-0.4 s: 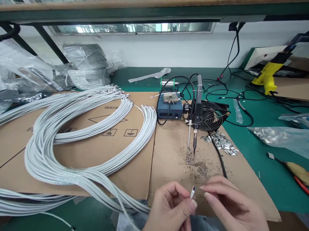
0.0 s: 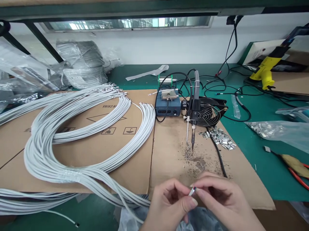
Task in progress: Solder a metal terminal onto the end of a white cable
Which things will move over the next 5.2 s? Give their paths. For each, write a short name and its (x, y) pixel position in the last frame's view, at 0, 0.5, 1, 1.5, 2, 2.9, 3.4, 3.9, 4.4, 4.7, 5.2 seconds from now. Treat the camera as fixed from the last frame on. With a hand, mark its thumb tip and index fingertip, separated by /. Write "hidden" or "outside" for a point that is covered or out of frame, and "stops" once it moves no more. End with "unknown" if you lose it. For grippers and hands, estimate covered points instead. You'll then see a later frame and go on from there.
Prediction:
white cable: (191, 193) (190, 195) (190, 192) (188, 190) (186, 199) (186, 190) (183, 193) (183, 194) (189, 200) (185, 189) (186, 191)
left hand: (197, 197)/(189, 200) (191, 192)/(189, 210) (191, 189)/(187, 209) (195, 194)/(186, 200) (191, 196)/(188, 214) (188, 190)/(187, 200) (191, 197)/(188, 199) (181, 192)/(188, 207) (186, 199)/(190, 215) (185, 190)/(186, 199) (188, 191)/(190, 199)
right hand: (195, 189)/(191, 193) (192, 190)/(190, 193) (191, 189)/(200, 201) (193, 187)/(199, 198) (186, 196)/(190, 200) (191, 189)/(196, 200) (191, 187)/(198, 202) (192, 183)/(191, 187) (189, 195)/(188, 200) (186, 186)/(183, 188) (186, 190)/(191, 196)

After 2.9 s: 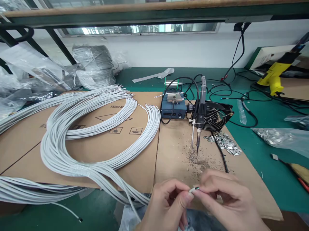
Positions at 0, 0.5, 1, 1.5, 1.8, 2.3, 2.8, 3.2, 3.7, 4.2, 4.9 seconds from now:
white cable: (191, 191) (187, 194) (188, 194) (193, 201) (189, 190) (191, 192) (188, 192) (188, 191) (197, 196) (199, 202) (193, 199)
left hand: (194, 191)/(191, 202) (195, 198)/(193, 201) (186, 192)/(192, 208) (191, 200)/(195, 216) (190, 191)/(191, 200) (193, 192)/(194, 200) (196, 194)/(190, 199) (195, 191)/(187, 198) unknown
right hand: (196, 190)/(201, 202) (196, 188)/(203, 204) (198, 185)/(196, 188) (194, 196)/(193, 201) (191, 187)/(188, 189) (191, 191)/(196, 197) (189, 187)/(194, 194) (191, 185)/(196, 198) (195, 198)/(205, 203) (200, 196)/(205, 196) (193, 195)/(198, 200)

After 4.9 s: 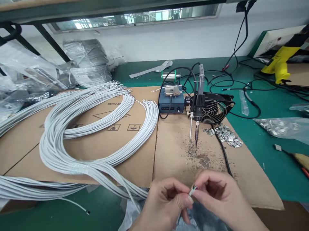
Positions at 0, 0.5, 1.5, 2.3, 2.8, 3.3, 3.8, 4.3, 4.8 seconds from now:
white cable: (191, 192) (192, 190) (190, 190) (188, 188) (187, 185) (187, 186) (175, 195) (185, 196) (184, 194)
left hand: (196, 194)/(191, 202) (194, 188)/(189, 194) (195, 190)/(189, 196) (194, 187)/(189, 197) (196, 187)/(185, 193) (197, 190)/(186, 196) (183, 185)/(182, 192) (187, 194)/(188, 205) (188, 195)/(187, 208)
right hand: (190, 189)/(195, 194) (201, 183)/(203, 194) (193, 183)/(197, 198) (188, 186)/(193, 192) (189, 180)/(196, 192) (189, 182)/(197, 193) (215, 178)/(218, 188) (190, 192)/(191, 197) (191, 189)/(191, 194)

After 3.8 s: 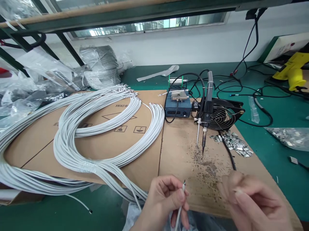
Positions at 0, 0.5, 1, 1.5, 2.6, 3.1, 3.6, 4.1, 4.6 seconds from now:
white cable: (182, 202) (191, 204) (192, 201) (190, 194) hidden hidden (190, 183) (180, 173) (182, 173)
small metal terminal: hidden hidden hidden hidden hidden (248, 152) (227, 155) (204, 159) (203, 153)
left hand: (191, 192)/(189, 199) (194, 201)/(194, 214) (196, 203)/(194, 216) (196, 200)/(189, 201) unknown
right hand: (224, 188)/(228, 198) (197, 200)/(198, 206) (198, 197)/(199, 202) (192, 193)/(193, 194) (223, 183)/(227, 191) (249, 151)/(249, 152) unknown

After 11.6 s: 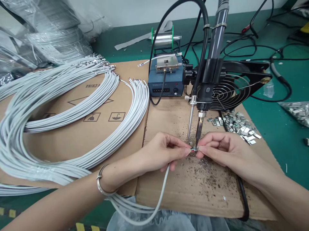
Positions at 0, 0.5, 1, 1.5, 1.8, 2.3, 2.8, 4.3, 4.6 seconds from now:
right hand: (198, 147)/(199, 151) (197, 148)/(198, 151) (198, 147)/(199, 152) (196, 148)/(197, 152) (197, 148)/(198, 152) (199, 148)/(200, 152) (196, 155)/(199, 154) (198, 150)/(200, 153) (198, 150)/(201, 153)

